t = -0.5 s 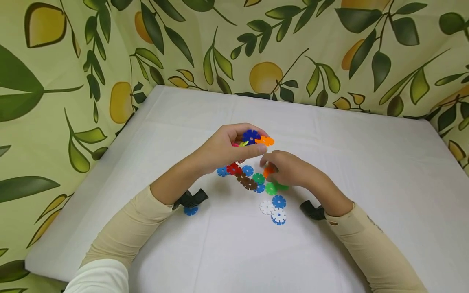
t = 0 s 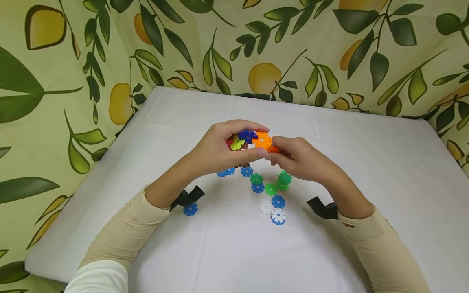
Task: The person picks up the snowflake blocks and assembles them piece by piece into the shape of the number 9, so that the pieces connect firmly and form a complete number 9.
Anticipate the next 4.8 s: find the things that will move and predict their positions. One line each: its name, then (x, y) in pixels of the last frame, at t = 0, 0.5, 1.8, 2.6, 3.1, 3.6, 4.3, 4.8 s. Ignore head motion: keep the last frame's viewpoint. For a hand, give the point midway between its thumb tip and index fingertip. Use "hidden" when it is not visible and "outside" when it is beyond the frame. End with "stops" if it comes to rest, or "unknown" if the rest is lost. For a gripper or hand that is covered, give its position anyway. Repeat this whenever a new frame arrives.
multicolored snowflake block chain: (239, 144) (239, 144) (244, 159) (220, 156) stops
orange snowflake block: (273, 149) (276, 144) (272, 144) (239, 121) (238, 120) (238, 120) (240, 122) (243, 126)
white snowflake block: (278, 215) (278, 215) (278, 215) (273, 212) (250, 199) (242, 196) stops
white snowflake block: (265, 208) (265, 208) (265, 208) (265, 208) (246, 197) (238, 195) stops
light blue snowflake block: (278, 221) (278, 221) (278, 221) (273, 218) (256, 204) (253, 192) stops
left hand: (268, 143) (267, 145) (266, 153) (240, 128) (239, 127) (241, 125) (243, 128) (245, 133)
right hand: (269, 160) (274, 157) (273, 153) (277, 215) (254, 207) (253, 199) (288, 182) (286, 180)

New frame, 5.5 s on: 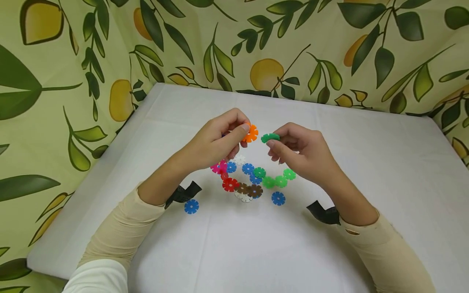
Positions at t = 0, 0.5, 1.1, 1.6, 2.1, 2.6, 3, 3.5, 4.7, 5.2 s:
multicolored snowflake block chain: (224, 172) (223, 174) (222, 176) (225, 175) (226, 171) (224, 169) (231, 163) (239, 145) (244, 145) (244, 147)
orange snowflake block: (251, 133) (253, 137) (255, 142) (256, 142) (256, 138) (248, 135) (241, 134) (245, 137) (248, 140) (247, 142)
teal green snowflake block: (270, 138) (270, 143) (267, 147) (266, 147) (266, 143) (260, 139) (257, 138) (259, 140) (265, 145) (263, 146)
light green snowflake block: (289, 174) (289, 174) (289, 174) (289, 174) (289, 174) (289, 174) (289, 173) (290, 174) (279, 145) (276, 146)
left hand: (250, 131) (252, 135) (256, 139) (257, 138) (256, 135) (255, 130) (264, 142) (265, 142) (269, 147) (268, 149)
right hand: (272, 147) (270, 148) (269, 149) (269, 149) (271, 145) (275, 142) (293, 175) (297, 173) (279, 154) (273, 155)

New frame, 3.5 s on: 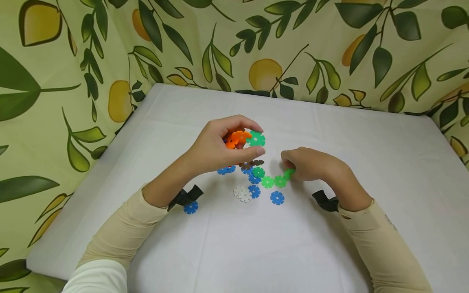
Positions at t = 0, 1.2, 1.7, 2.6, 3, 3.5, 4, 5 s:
multicolored snowflake block chain: (237, 145) (242, 145) (242, 147) (228, 166) (229, 165) (232, 161) (240, 156) (239, 162)
orange snowflake block: (243, 137) (246, 140) (245, 141) (223, 140) (224, 137) (223, 134) (228, 137) (232, 141)
teal green snowflake block: (256, 139) (261, 145) (258, 146) (234, 136) (234, 134) (237, 133) (239, 131) (240, 135)
teal green snowflake block: (258, 173) (258, 173) (258, 173) (259, 174) (264, 171) (269, 138) (269, 140) (266, 143)
light green snowflake block: (289, 173) (276, 145) (272, 146) (252, 140) (251, 136) (252, 132) (257, 134) (259, 137)
left hand: (263, 142) (267, 147) (265, 149) (250, 141) (250, 137) (251, 131) (255, 135) (258, 138)
right hand: (295, 173) (277, 154) (271, 154) (263, 176) (268, 172) (273, 141) stops

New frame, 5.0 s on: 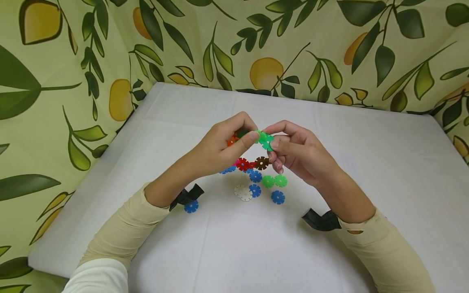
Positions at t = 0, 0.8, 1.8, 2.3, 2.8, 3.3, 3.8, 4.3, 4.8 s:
multicolored snowflake block chain: (240, 161) (223, 164) (228, 171) (229, 172) (230, 175) (231, 177) (224, 167) stops
orange snowflake block: (232, 140) (218, 130) hidden hidden hidden hidden hidden hidden hidden
teal green snowflake block: (241, 134) (224, 132) hidden hidden hidden hidden hidden hidden hidden
teal green snowflake block: (267, 142) (249, 132) (247, 141) (250, 144) (252, 146) (254, 146) (233, 137) (227, 130) (230, 133)
light green snowflake block: (259, 136) (236, 127) (233, 139) (236, 141) (238, 143) (240, 143) hidden hidden hidden
light green snowflake block: (268, 181) (268, 181) (268, 153) (268, 144) (266, 146) (264, 146) (247, 135) (243, 128) (245, 130)
light green snowflake block: (280, 181) (280, 181) (280, 181) (280, 181) (280, 181) (280, 181) (280, 181) (281, 179) (271, 156)
left hand: (259, 137) (248, 128) (256, 145) (259, 147) (260, 151) (261, 153) (249, 142) (247, 133) (248, 136)
right hand: (272, 140) (268, 158) (272, 160) (270, 150) (267, 155) (264, 155) (279, 177) (284, 184) (275, 156)

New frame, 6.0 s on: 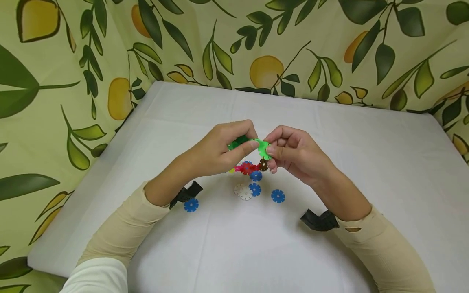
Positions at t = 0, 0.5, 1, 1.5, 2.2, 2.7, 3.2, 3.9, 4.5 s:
multicolored snowflake block chain: (241, 166) (240, 169) (240, 157) (247, 161) (240, 156) (227, 146) (229, 149) (238, 161) (237, 162)
orange snowflake block: hidden hidden (221, 148) (230, 156) (219, 148) hidden hidden hidden hidden
light green snowflake block: (257, 142) (255, 134) (227, 102) (238, 114) (224, 105) (219, 108) (228, 118) (238, 129) (240, 134)
light green snowflake block: (264, 150) (266, 140) (244, 101) (254, 114) (240, 102) (233, 107) (242, 119) (253, 134) (254, 138)
white snowflake block: (245, 193) (245, 193) (245, 193) (245, 193) (245, 193) (245, 193) (245, 190) (269, 139) (269, 140)
left hand: (257, 148) (255, 134) (235, 99) (250, 112) (243, 104) (240, 109) (248, 121) (257, 137) (259, 143)
right hand: (270, 149) (277, 132) (274, 128) (273, 126) (273, 129) (251, 188) (251, 193) (274, 141) (274, 145)

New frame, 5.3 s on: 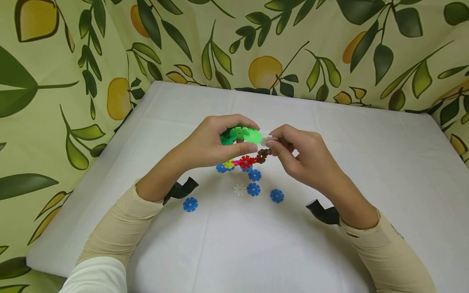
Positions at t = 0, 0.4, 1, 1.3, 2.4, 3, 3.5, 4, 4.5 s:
multicolored snowflake block chain: (236, 162) (237, 166) (243, 167) (241, 164) (245, 166) (246, 172) (247, 172) (250, 173) (231, 161)
light green snowflake block: (254, 137) (254, 141) (255, 139) (247, 139) (245, 138) (249, 134) (249, 137) (246, 134) (223, 120)
white snowflake block: (267, 141) (266, 143) (269, 137) (261, 139) (258, 135) (259, 132) (259, 134) (258, 129) (236, 115)
white snowflake block: (302, 166) (302, 166) (302, 166) (302, 166) (279, 137) (271, 137) (270, 137) (274, 131) (250, 120)
left hand: (258, 141) (261, 145) (264, 145) (258, 144) (259, 141) (262, 140) (265, 133) (264, 132) (247, 121)
right hand: (271, 146) (271, 148) (272, 142) (290, 135) (284, 136) (277, 135) (275, 136) (285, 127) (275, 152)

